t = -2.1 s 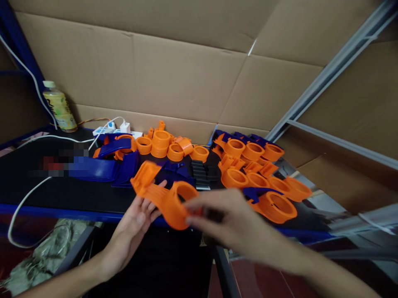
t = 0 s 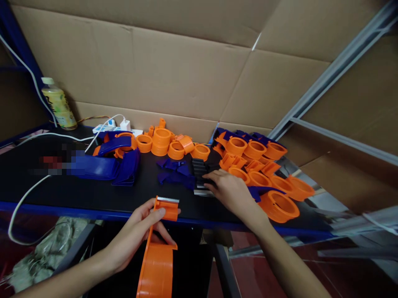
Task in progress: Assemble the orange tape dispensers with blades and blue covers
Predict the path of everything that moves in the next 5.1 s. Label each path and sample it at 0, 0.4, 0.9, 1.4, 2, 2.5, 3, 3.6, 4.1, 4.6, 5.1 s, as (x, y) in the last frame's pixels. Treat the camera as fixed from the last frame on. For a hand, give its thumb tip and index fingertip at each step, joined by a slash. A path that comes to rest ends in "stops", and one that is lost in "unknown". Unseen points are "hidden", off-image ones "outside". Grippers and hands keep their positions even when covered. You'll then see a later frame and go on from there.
orange tape dispenser body: (158, 252) (160, 252) (166, 253) (146, 251) (148, 243) (144, 250) (143, 252) (145, 258) (146, 257) (154, 242) (151, 227)
serrated metal blade: (168, 199) (167, 196) (167, 197) (157, 195) (148, 187) (152, 192) (150, 191) (153, 197) (150, 197) (154, 193) (147, 171)
black roller: hidden (203, 179) (166, 203) (159, 201) (151, 193) (154, 197) (152, 197) (153, 203) (149, 204) (157, 201) hidden
small blue side cap: hidden hidden hidden hidden (172, 172) (165, 195) (162, 201) (164, 211) (161, 213) (168, 204) (157, 205)
left hand: (167, 206)/(173, 206) (167, 204)/(173, 200) (170, 208)/(174, 203) (157, 199)/(163, 202) (149, 192)/(162, 195) (152, 193)/(158, 206) (149, 194)/(160, 214) (159, 208)/(158, 207) (158, 208)/(160, 204) (150, 207)/(159, 187) (127, 198)/(144, 175)
right hand: (208, 182)/(204, 177) (209, 181)/(204, 177) (180, 208)/(172, 203) (181, 189)/(168, 182) (169, 174)/(165, 172) (168, 200)/(162, 186) (164, 212)/(162, 192) (169, 220)/(164, 204) (170, 215)/(160, 202) (185, 234)/(175, 209) (164, 223)/(160, 219)

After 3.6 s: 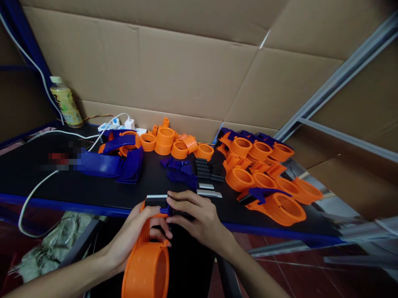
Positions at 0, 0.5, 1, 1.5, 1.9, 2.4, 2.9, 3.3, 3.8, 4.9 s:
orange tape dispenser body: (147, 255) (148, 255) (158, 241) (151, 226) (129, 224) (143, 248) (152, 225) (164, 217) (165, 222) (157, 231)
serrated metal blade: (156, 196) (153, 195) (157, 192) (150, 170) (137, 165) (150, 189) (136, 178) (135, 188) (137, 195) (142, 228)
small blue side cap: (167, 209) (163, 211) (171, 203) (160, 203) (151, 204) (139, 205) (131, 196) (143, 200) (146, 204) (149, 254)
blue plastic cover: hidden hidden hidden hidden hidden (133, 160) (157, 145) (172, 193) (170, 196) (180, 234)
left hand: (161, 206)/(161, 206) (160, 207)/(162, 203) (153, 206)/(162, 186) (131, 196)/(148, 174) (122, 177)/(147, 174) (139, 192)/(163, 191) (131, 184)/(145, 172) (146, 194)/(143, 180) (156, 206)/(146, 184) (166, 265)/(157, 205)
right hand: (171, 219)/(167, 202) (172, 214)/(163, 201) (188, 233)/(178, 208) (167, 222)/(163, 217) (161, 162)/(160, 180) (135, 156)/(137, 150) (161, 141)/(156, 136) (178, 201)/(170, 194) (176, 207)/(168, 202) (173, 213)/(182, 212)

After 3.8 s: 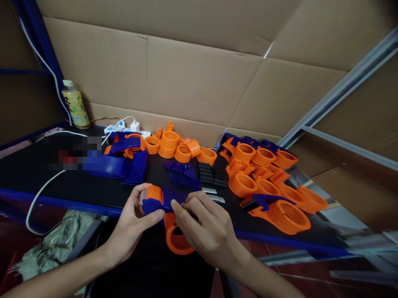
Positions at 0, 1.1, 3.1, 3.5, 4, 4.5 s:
orange tape dispenser body: (173, 223) (165, 232) hidden (222, 156) stops
orange tape dispenser body: (208, 156) (208, 156) (208, 156) (208, 156) (207, 155) (213, 134)
serrated metal blade: (143, 196) (148, 229) hidden hidden hidden hidden
small blue side cap: (151, 206) (155, 255) hidden hidden hidden hidden
blue plastic cover: (175, 199) (185, 236) hidden (206, 142) hidden hidden
left hand: (161, 208)/(151, 186) (172, 267)/(163, 207) (175, 214)/(185, 225) (177, 218)/(187, 227) (179, 222)/(188, 230) (177, 220)/(187, 226)
right hand: (181, 210)/(173, 204) (179, 215)/(186, 215) unknown

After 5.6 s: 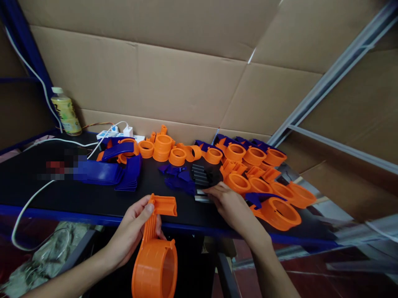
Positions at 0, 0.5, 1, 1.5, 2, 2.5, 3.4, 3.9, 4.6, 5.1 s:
orange tape dispenser body: (155, 252) (161, 257) (163, 261) (160, 264) (158, 263) (161, 257) (151, 258) (150, 258) (154, 257) (153, 262)
serrated metal blade: (202, 192) (204, 190) (171, 209) (166, 207) (170, 208) (164, 201) (158, 200) (158, 200) (156, 198) (156, 203)
black roller: hidden hidden hidden hidden (204, 184) (204, 188) (158, 207) (159, 207) (157, 204) (156, 209)
small blue side cap: hidden hidden hidden hidden hidden hidden hidden (187, 176) (170, 202) (170, 211)
left hand: (154, 200)/(161, 203) (167, 214)/(169, 210) (174, 224)/(174, 212) (171, 220)/(172, 216) (171, 218)/(171, 219) (167, 211)/(169, 208) (157, 208)/(161, 208) (158, 208)/(159, 210) (158, 206)/(161, 206) (158, 209)/(162, 205)
right hand: (213, 194)/(201, 192) (210, 187)/(208, 190) (183, 209)/(176, 212) (176, 207)/(168, 204) (209, 185)/(204, 181) (204, 190)/(201, 184) (185, 183)/(182, 172) (184, 178)/(182, 168) (169, 202)/(168, 193) (163, 216)/(169, 199)

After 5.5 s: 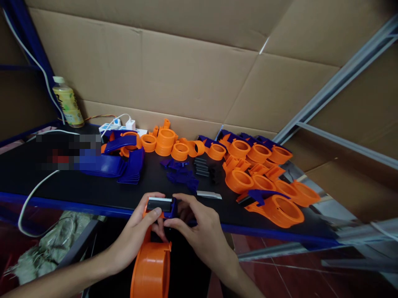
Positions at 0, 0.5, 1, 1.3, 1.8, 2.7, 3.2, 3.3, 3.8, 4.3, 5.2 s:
orange tape dispenser body: (151, 256) (149, 261) (154, 263) (154, 264) (165, 251) (128, 226) (144, 226) (148, 220) (162, 217) (149, 220) (177, 206)
serrated metal blade: (160, 199) (163, 203) (164, 207) (166, 208) (158, 197) (138, 182) (127, 173) (121, 175) (124, 194) (129, 218) hidden
black roller: (160, 205) (162, 211) (163, 214) (165, 216) (160, 204) hidden hidden hidden hidden hidden hidden
small blue side cap: (172, 209) (174, 218) (176, 223) (177, 227) (169, 212) (135, 199) (115, 191) (113, 193) (132, 196) (138, 244) (146, 195)
blue plastic cover: hidden hidden hidden hidden hidden (136, 157) (142, 149) (153, 150) (160, 190) (173, 227) (170, 185)
left hand: (161, 205)/(163, 196) (167, 214)/(167, 204) (170, 218)/(169, 210) (167, 227)/(172, 207) (154, 216)/(162, 190) (116, 179)/(134, 173) (113, 180)/(144, 173) (115, 182)/(138, 175) (140, 190)/(140, 178) (158, 246)/(150, 196) (149, 202)/(150, 189)
right hand: (167, 217)/(172, 195) (170, 232)/(174, 210) (174, 232)/(177, 210) (174, 233)/(177, 208) (181, 225)/(174, 194) (139, 157)/(147, 156) (149, 145)/(147, 132) (159, 146)/(155, 138) (172, 200)/(164, 196) (167, 215)/(167, 204) (185, 212)/(177, 181)

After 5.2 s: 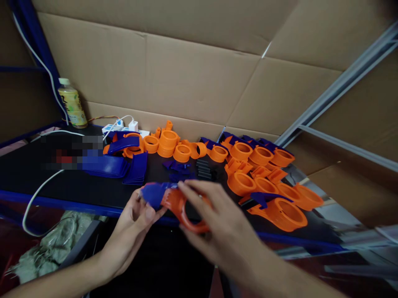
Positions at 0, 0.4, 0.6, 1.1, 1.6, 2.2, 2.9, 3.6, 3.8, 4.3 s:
orange tape dispenser body: (182, 207) (218, 133) (217, 141) (218, 142) (218, 144) (218, 142) (219, 143) stops
orange tape dispenser body: (197, 150) (197, 150) (197, 150) (197, 150) (197, 150) (197, 150) (200, 141) (166, 219) (160, 236) (157, 240)
serrated metal blade: (215, 196) (215, 196) (215, 196) (215, 196) (215, 196) (215, 196) (215, 196) (215, 196) (206, 195) (205, 195)
small blue side cap: (151, 195) (205, 126) (204, 131) (204, 134) stops
blue plastic cover: (174, 186) (215, 123) (213, 130) (213, 133) stops
left hand: (154, 203)/(154, 189) (166, 211)/(175, 199) (170, 214)/(179, 205) (176, 224)/(183, 218) (177, 227)/(185, 225) (177, 223)/(186, 224) (178, 226)/(187, 229) (152, 193)/(161, 182) (156, 193)/(171, 198) (164, 197)/(175, 201)
right hand: (189, 213)/(181, 182) (219, 136)/(220, 123) (215, 140)/(216, 129) (215, 143)/(218, 133) (215, 144)/(219, 133) (212, 141)/(216, 132) (202, 140)/(205, 133) (191, 237)/(187, 210) (210, 201)/(201, 190) (212, 197)/(209, 198)

